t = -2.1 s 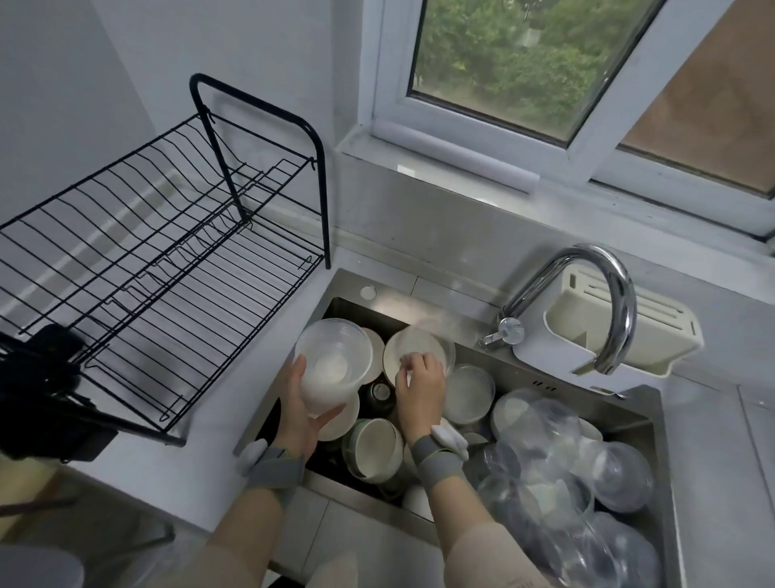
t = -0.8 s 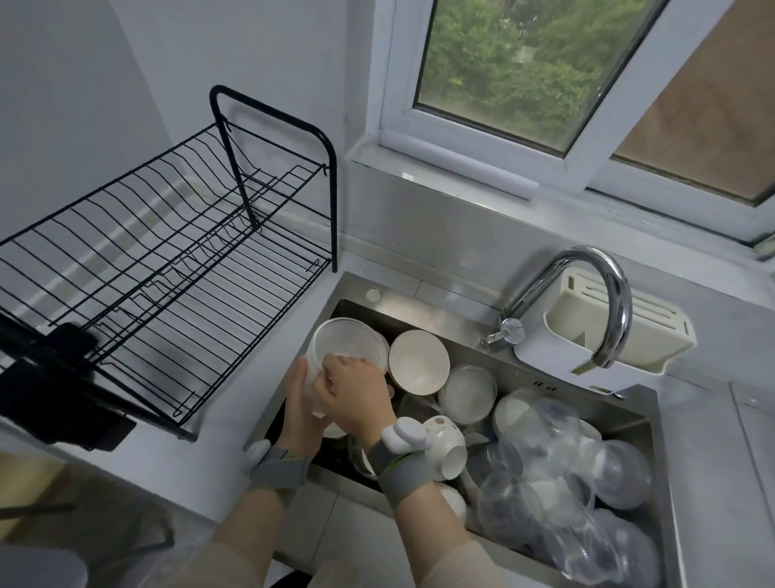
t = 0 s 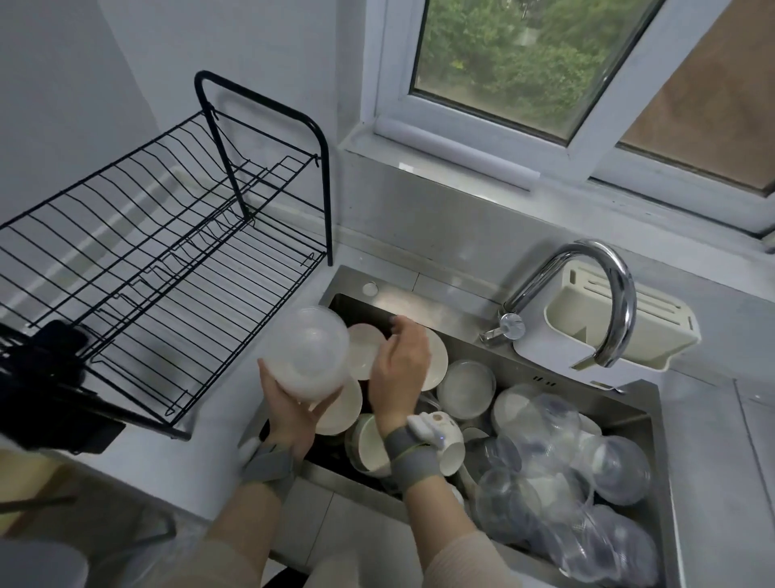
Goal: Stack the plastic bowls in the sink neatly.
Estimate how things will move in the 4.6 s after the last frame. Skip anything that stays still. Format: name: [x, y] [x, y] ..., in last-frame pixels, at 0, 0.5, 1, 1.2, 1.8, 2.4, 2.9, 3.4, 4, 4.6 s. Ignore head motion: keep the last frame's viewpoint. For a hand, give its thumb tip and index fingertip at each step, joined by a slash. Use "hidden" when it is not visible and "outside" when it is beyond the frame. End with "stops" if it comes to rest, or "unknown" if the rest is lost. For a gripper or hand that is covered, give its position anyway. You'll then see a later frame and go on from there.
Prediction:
stack of translucent plastic bowls: [308, 353] [292, 353] [302, 357] [301, 359] [283, 363] [263, 367] [256, 369] [271, 367] [275, 367] [262, 362]
clear plastic bowl: hidden [419, 378] [416, 302] [364, 276] [283, 348] hidden hidden hidden hidden hidden
clear plastic bowl: [335, 406] [335, 406] [335, 406] [335, 406] [335, 406] [335, 406] [329, 405] [375, 300] [267, 370] hidden
left hand: [268, 355]/[283, 346] [257, 353]/[275, 347] [260, 359]/[277, 354] [259, 361]/[276, 361] unknown
right hand: [385, 340]/[385, 321] [404, 388]/[403, 376] [387, 334]/[385, 315] [336, 321]/[329, 297] [266, 386]/[269, 372] [335, 397]/[336, 371] [352, 427]/[337, 424] [351, 313]/[350, 297] [251, 385]/[261, 370] [361, 447]/[355, 435]

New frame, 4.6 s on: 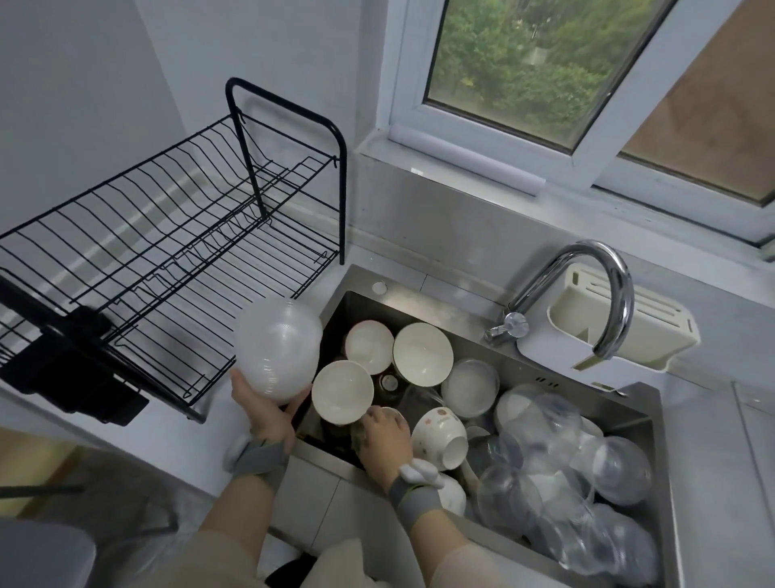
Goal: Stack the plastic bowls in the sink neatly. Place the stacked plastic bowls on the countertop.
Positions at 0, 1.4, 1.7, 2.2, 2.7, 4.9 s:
stack of translucent plastic bowls: [277, 349] [367, 372] [455, 396] [565, 440] [626, 445] outside
clear plastic bowl: [380, 432] [377, 358] hidden hidden hidden hidden
left hand: [238, 367]/[257, 356] [327, 371]/[339, 366] [410, 379]/[416, 380] [519, 408]/[524, 414] [561, 409]/[562, 413] outside
right hand: [367, 435]/[362, 425] [430, 414]/[422, 410] [517, 381]/[521, 376] [614, 455]/[650, 440] [605, 414]/[622, 417] outside

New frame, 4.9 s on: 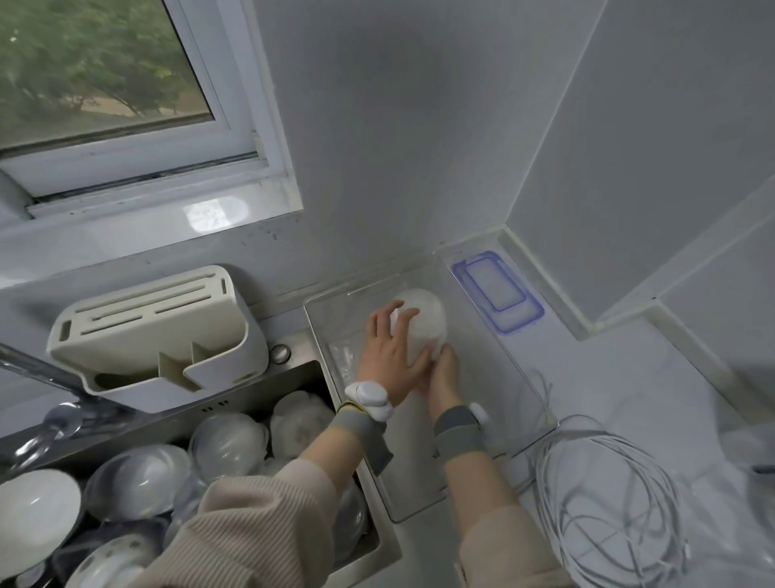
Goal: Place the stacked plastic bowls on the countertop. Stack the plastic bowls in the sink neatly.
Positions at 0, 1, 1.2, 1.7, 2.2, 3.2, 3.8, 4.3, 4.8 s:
clear plastic bowl: hidden hidden hidden hidden hidden [213, 535] [116, 513] [19, 578] [45, 579]
clear plastic bowl: hidden hidden hidden hidden hidden [200, 469] [192, 473] [185, 476] [174, 511]
left hand: [431, 344]/[416, 311] [417, 361]/[375, 312] [410, 361]/[383, 304] [396, 332]/[366, 297] [291, 346]/[293, 313] [196, 544]/[186, 539] [71, 526]/[137, 513] [23, 582]/[40, 579] outside/[45, 583]
right hand: [436, 349]/[420, 347] [433, 328]/[438, 325] [439, 331]/[435, 324] [447, 322]/[465, 315] [314, 323]/[328, 299] [194, 561]/[227, 543] [126, 563]/[110, 555] [165, 523]/[199, 474] [147, 534]/[161, 533]

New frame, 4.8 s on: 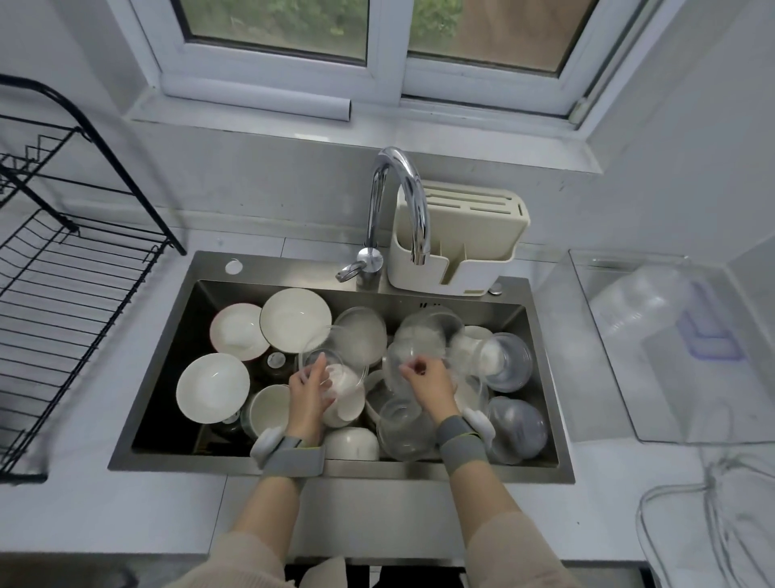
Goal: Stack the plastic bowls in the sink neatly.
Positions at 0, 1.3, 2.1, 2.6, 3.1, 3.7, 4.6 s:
clear plastic bowl: [332, 360] [345, 364] [349, 362] [357, 357] [345, 367] [347, 370] [361, 358]
clear plastic bowl: [415, 360] [345, 357] hidden hidden hidden hidden hidden
clear plastic bowl: [407, 428] [409, 427] [376, 335] [360, 345] hidden hidden hidden
clear plastic bowl: hidden hidden hidden [403, 402] [403, 402] [404, 417] [372, 347]
left hand: [322, 356]/[323, 364] [327, 372]/[330, 374] [341, 346]/[331, 365] [349, 349]/[341, 360] [325, 372]/[319, 371] [330, 378]/[324, 379] [334, 346]/[339, 352]
right hand: [401, 365]/[405, 371] [407, 389]/[425, 375] [357, 369]/[352, 344] [350, 384]/[342, 367] [403, 382]/[419, 361] [373, 404]/[410, 389] [347, 369]/[353, 375]

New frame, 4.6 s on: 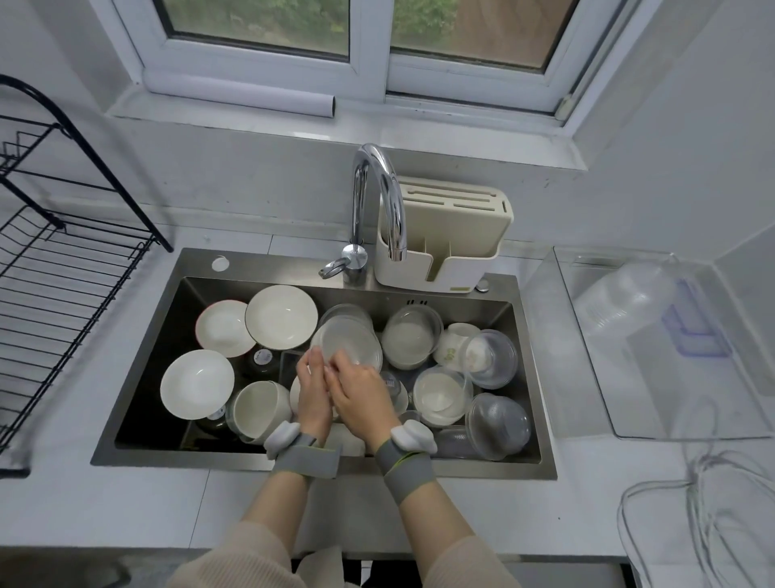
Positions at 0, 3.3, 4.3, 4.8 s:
clear plastic bowl: [343, 354] [332, 361] [309, 361] [273, 366]
clear plastic bowl: hidden [397, 324] [309, 351] hidden
left hand: [314, 342]/[322, 348] [318, 366]/[306, 356] [300, 372]/[288, 371] [270, 390]/[253, 382]
right hand: [327, 365]/[333, 370] [375, 358]/[379, 348] [311, 372]/[301, 358] [347, 363]/[355, 345]

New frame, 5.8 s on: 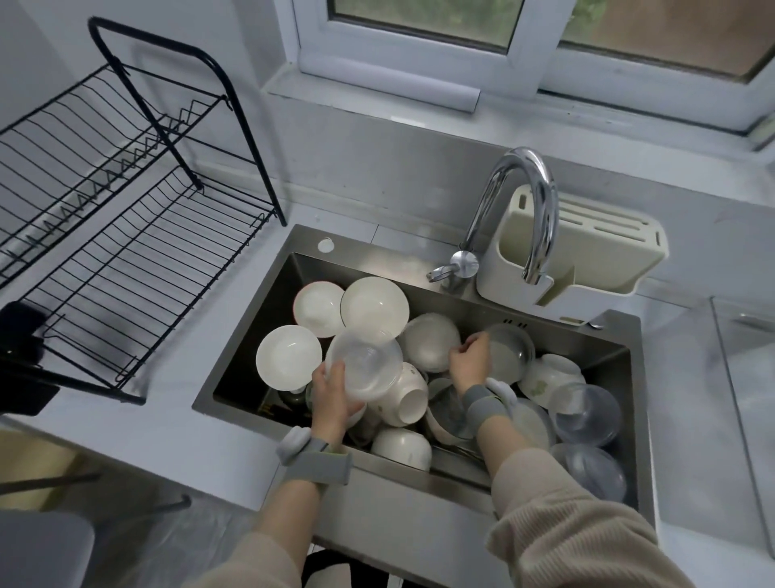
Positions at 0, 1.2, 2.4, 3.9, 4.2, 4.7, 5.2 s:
clear plastic bowl: [363, 363] [365, 366] [372, 355] [355, 345] [357, 340] [364, 342] [363, 349]
clear plastic bowl: [430, 342] [370, 359] hidden hidden hidden hidden hidden
clear plastic bowl: hidden [433, 342] [448, 349] [357, 337] hidden hidden hidden
left hand: [371, 395]/[343, 370] [353, 371]/[331, 363] [357, 357]/[335, 350] [338, 352]/[336, 350] [339, 341]/[340, 342] [346, 341]/[343, 343] [342, 350]/[336, 348]
right hand: [457, 352]/[464, 343] [401, 342]/[395, 348] [480, 374]/[476, 371] [443, 371]/[446, 364] [436, 357]/[449, 362] [436, 349]/[450, 356] [449, 349]/[459, 359]

